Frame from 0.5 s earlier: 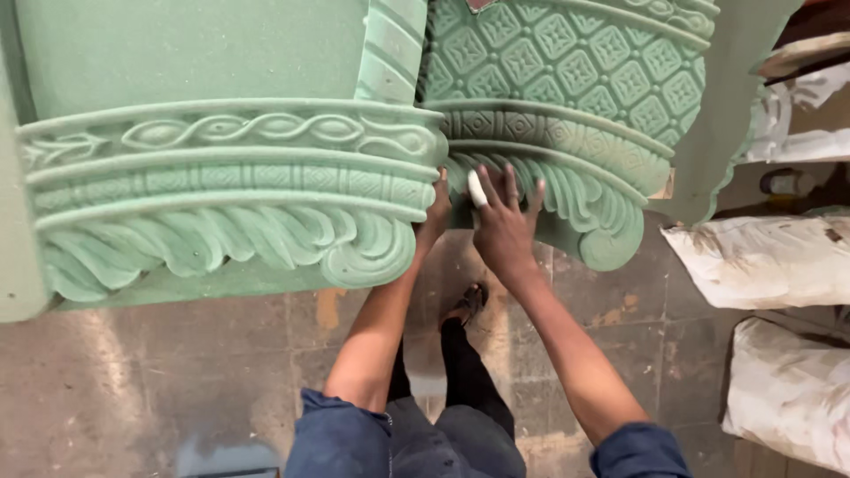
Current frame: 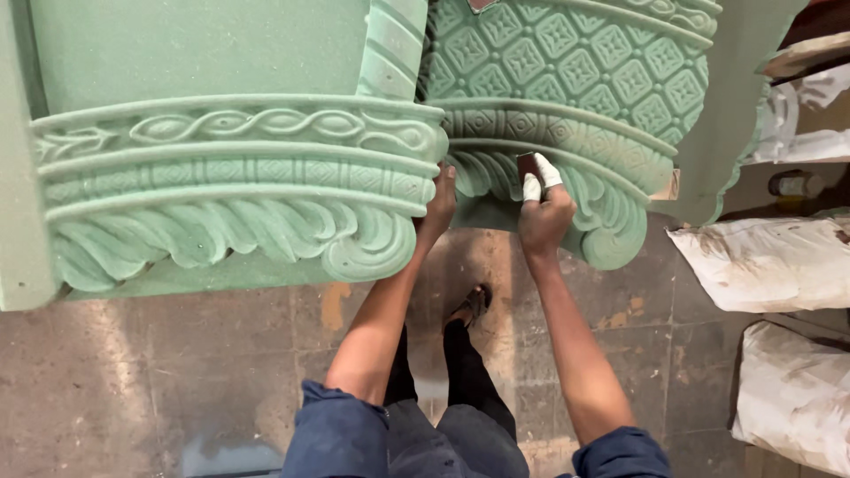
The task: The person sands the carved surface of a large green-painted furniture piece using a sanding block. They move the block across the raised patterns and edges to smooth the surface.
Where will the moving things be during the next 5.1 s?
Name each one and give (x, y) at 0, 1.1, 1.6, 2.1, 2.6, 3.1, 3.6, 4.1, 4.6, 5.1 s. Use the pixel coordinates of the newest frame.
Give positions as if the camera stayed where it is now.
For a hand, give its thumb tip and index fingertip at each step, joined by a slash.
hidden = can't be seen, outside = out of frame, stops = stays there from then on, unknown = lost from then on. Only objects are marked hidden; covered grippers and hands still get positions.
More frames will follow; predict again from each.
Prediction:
small folded reddish-brown sandpaper: (529, 167) (503, 201) (485, 174) (492, 176) (531, 175) (495, 160) (492, 162) (527, 189) (491, 168) (506, 184)
left hand: (449, 171)/(438, 152) (490, 197)/(485, 194) (467, 170)/(450, 149) (457, 166)/(449, 153) (457, 153)/(442, 137) stops
right hand: (527, 179)/(531, 163) (508, 202)/(505, 189) (496, 186)/(485, 167) (499, 182)/(484, 160) (530, 182)/(528, 169) (501, 182)/(500, 170) (499, 171)/(497, 158) (524, 197)/(527, 184) (501, 185)/(499, 165) (505, 174)/(499, 154)

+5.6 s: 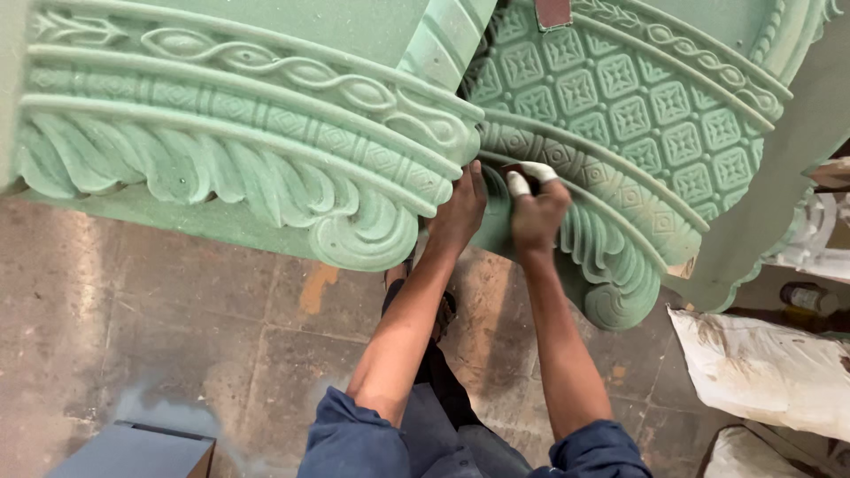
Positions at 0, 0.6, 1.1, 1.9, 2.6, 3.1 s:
small folded reddish-brown sandpaper: (521, 174) (521, 231) (522, 253) (520, 176) (530, 209) (520, 222)
left hand: (479, 161)/(469, 141) (522, 228)/(516, 235) (518, 231)/(509, 239) (492, 163)/(484, 147) stops
right hand: (516, 168)/(517, 163) (524, 232)/(520, 224) (519, 237)/(521, 233) (519, 188)/(517, 174) (531, 208)/(536, 203) (522, 219)/(526, 212)

